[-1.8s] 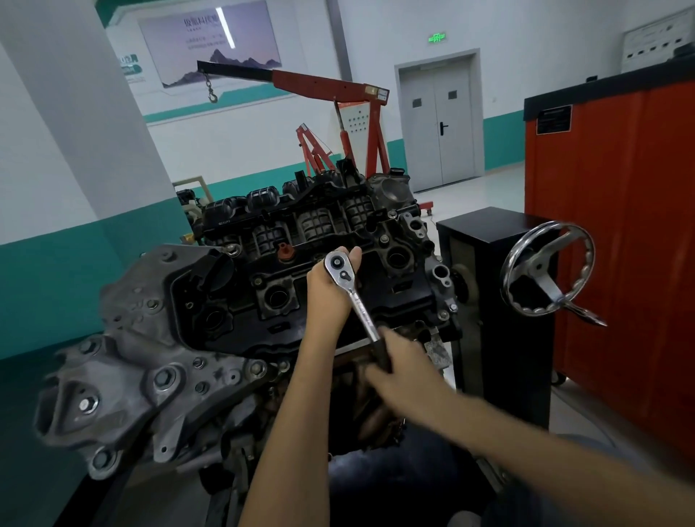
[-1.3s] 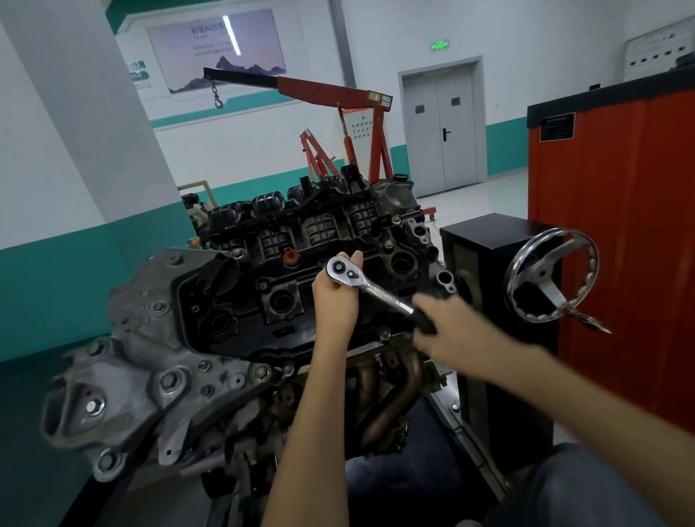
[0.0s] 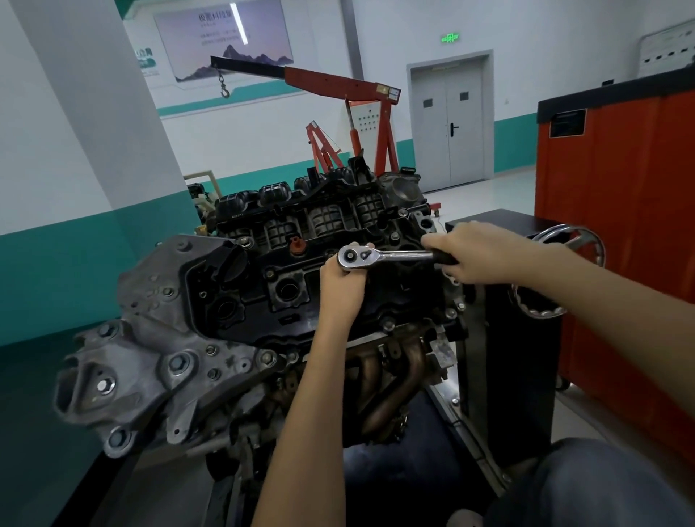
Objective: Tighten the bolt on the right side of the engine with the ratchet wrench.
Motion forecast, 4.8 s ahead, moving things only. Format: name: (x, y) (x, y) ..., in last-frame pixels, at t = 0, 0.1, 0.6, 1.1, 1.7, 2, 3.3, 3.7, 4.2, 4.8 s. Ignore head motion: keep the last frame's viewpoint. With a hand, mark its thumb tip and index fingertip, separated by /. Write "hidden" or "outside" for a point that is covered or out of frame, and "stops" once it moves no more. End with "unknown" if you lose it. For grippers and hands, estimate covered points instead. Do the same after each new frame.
chrome ratchet wrench with black grip: (397, 256) (390, 266) (391, 277) (363, 308) (388, 295) (375, 303) (373, 305) (404, 265) (366, 304) (375, 303)
left hand: (364, 253)/(379, 253) (362, 251)/(371, 260) (375, 250)/(355, 274) (369, 243)/(351, 266) (371, 247)/(355, 270) (374, 249)/(352, 268) (372, 248)/(353, 271) (371, 253)/(386, 258) (367, 245)/(346, 272) (368, 240)/(355, 266)
right hand: (435, 263)/(423, 253) (431, 282)/(424, 272) (427, 313)/(411, 305) (356, 362)/(358, 345) (409, 342)/(409, 329) (385, 358)/(379, 343) (380, 359)/(380, 343) (441, 288)/(430, 278) (372, 356)/(372, 347) (380, 359)/(380, 346)

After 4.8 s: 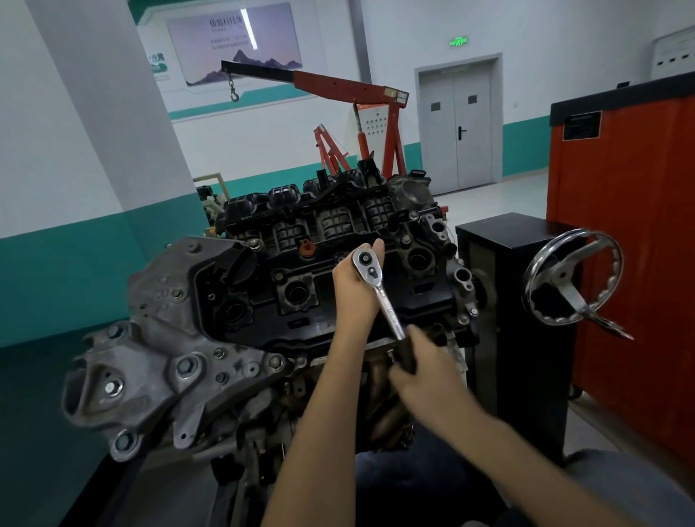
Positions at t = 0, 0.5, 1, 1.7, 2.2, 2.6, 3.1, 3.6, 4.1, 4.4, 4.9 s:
chrome ratchet wrench with black grip: (387, 308) (408, 258) (384, 307) (371, 312) (403, 290) (398, 299) (376, 310) (407, 279) (407, 290) (401, 292) (416, 273)
left hand: (380, 243)/(366, 269) (381, 251)/(376, 273) (381, 244)/(363, 265) (375, 244)/(367, 266) (378, 246)/(368, 269) (384, 250)/(368, 274) (379, 243)/(370, 268) (382, 249)/(373, 272) (387, 250)/(376, 273) (380, 250)/(367, 271) (387, 253)/(385, 277)
right hand: (391, 365)/(391, 352) (449, 264)/(438, 253) (396, 362)/(395, 346) (368, 366)/(371, 349) (432, 331)/(433, 318) (423, 349)/(411, 336) (371, 372)/(371, 363) (444, 311)/(438, 301) (438, 336)/(425, 321) (430, 335)/(429, 322) (454, 301)/(439, 289)

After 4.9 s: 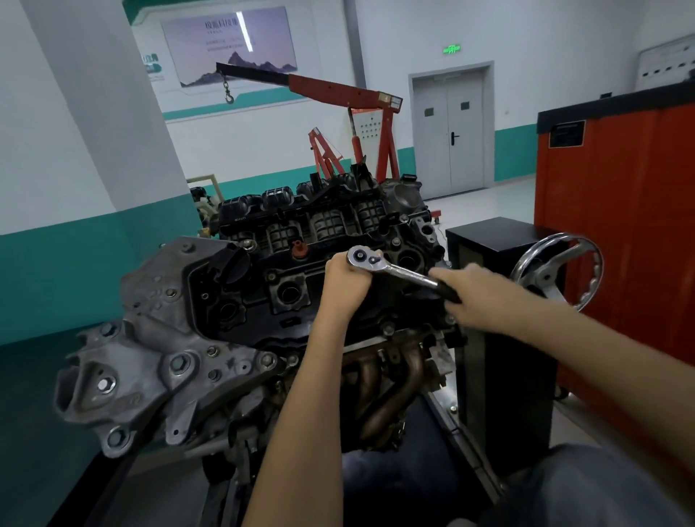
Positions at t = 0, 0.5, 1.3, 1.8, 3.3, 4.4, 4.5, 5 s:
chrome ratchet wrench with black grip: (405, 274) (361, 308) (367, 309) (386, 295) (382, 302) (394, 294) (406, 271) (362, 309)
left hand: (377, 254)/(375, 278) (366, 247)/(351, 272) (371, 251)/(350, 273) (369, 252)/(357, 277) (369, 252)/(357, 277) (377, 260)/(378, 278) (372, 262)/(388, 271) (366, 250)/(353, 272)
right hand: (441, 301)/(427, 289) (362, 365)/(361, 350) (369, 366)/(366, 344) (412, 341)/(415, 326) (401, 350)/(401, 333) (420, 343)/(407, 328) (444, 297)/(435, 289) (362, 367)/(360, 354)

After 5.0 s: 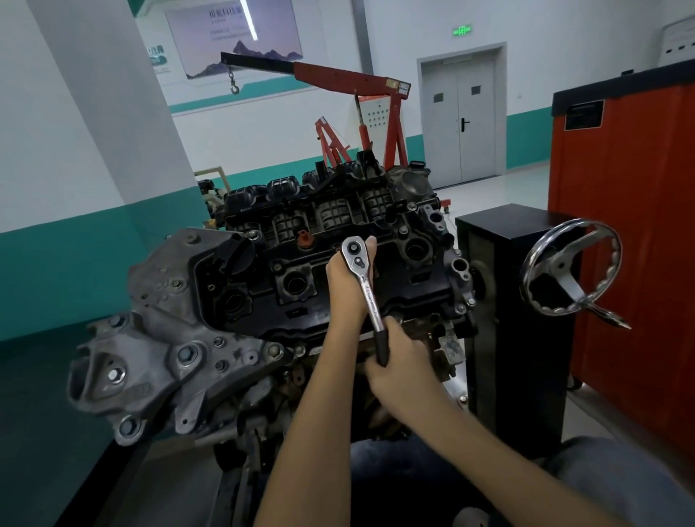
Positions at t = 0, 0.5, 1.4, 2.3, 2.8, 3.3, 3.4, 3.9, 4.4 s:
chrome ratchet wrench with black grip: (369, 299) (400, 281) (377, 297) (367, 301) (401, 273) (411, 266) (409, 253) (377, 298) (390, 292)
left hand: (373, 238)/(359, 261) (378, 242)/(376, 267) (376, 239)/(360, 261) (378, 242)/(363, 261) (376, 242)/(363, 267) (383, 244)/(374, 265) (375, 248)/(391, 257) (379, 241)/(360, 261) (378, 240)/(361, 264)
right hand: (369, 358)/(367, 344) (429, 324)/(428, 310) (378, 358)/(380, 345) (361, 359)/(362, 346) (436, 310)/(435, 295) (450, 300)/(440, 288) (449, 263)/(443, 255) (383, 357)/(378, 341) (412, 343)/(415, 329)

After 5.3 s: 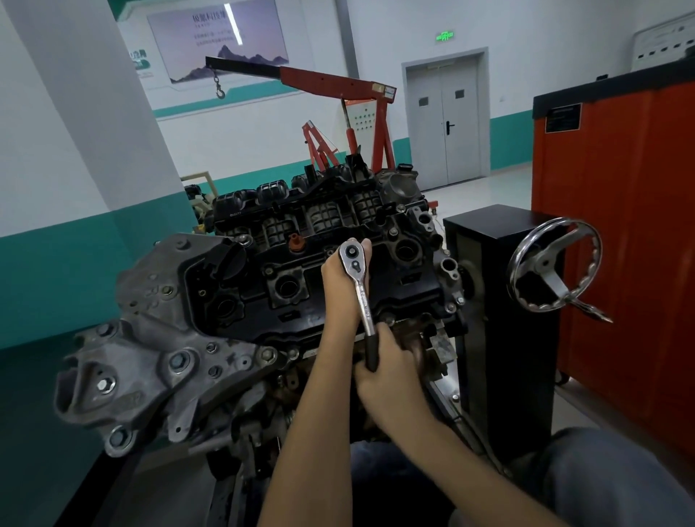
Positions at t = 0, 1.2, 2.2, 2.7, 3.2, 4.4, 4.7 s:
chrome ratchet wrench with black grip: (363, 302) (398, 252) (379, 297) (398, 261) (374, 299) (389, 290) (376, 297)
left hand: (368, 243)/(354, 263) (361, 250)/(373, 256) (370, 244)/(353, 268) (374, 244)/(359, 267) (373, 242)/(353, 265) (372, 243)/(358, 269) (372, 243)/(352, 266)
right hand: (358, 362)/(356, 352) (440, 264)/(430, 258) (396, 352)/(399, 341) (441, 284)/(428, 278) (380, 357)/(378, 339) (412, 345)/(415, 334) (389, 355)/(384, 338)

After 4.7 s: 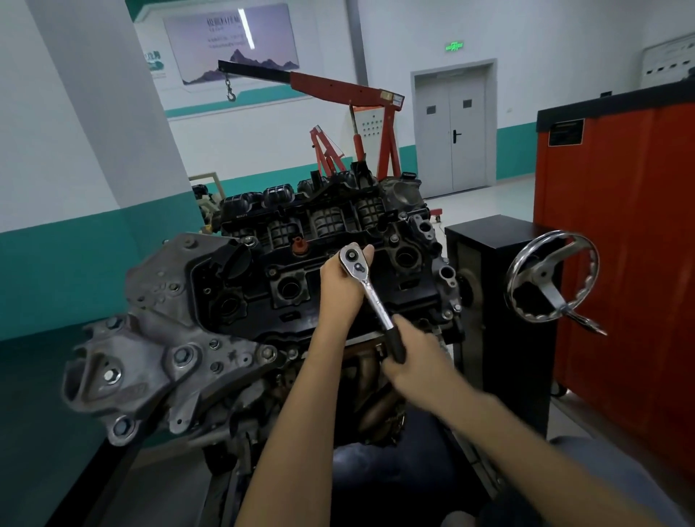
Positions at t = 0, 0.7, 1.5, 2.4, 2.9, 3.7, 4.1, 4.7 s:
chrome ratchet wrench with black grip: (375, 301) (360, 307) (376, 303) (405, 273) (360, 309) (362, 305) (397, 270) (403, 268)
left hand: (372, 248)/(352, 270) (368, 248)/(351, 268) (372, 248)/(357, 268) (376, 249)/(369, 272) (369, 249)/(353, 267) (366, 248)/(351, 272) (363, 255)/(377, 263) (367, 255)/(382, 261)
right hand: (385, 358)/(380, 341) (359, 365)/(358, 351) (388, 360)/(381, 342) (441, 311)/(430, 302) (352, 366)/(352, 356) (362, 362)/(364, 348) (435, 296)/(430, 286) (440, 298)/(429, 286)

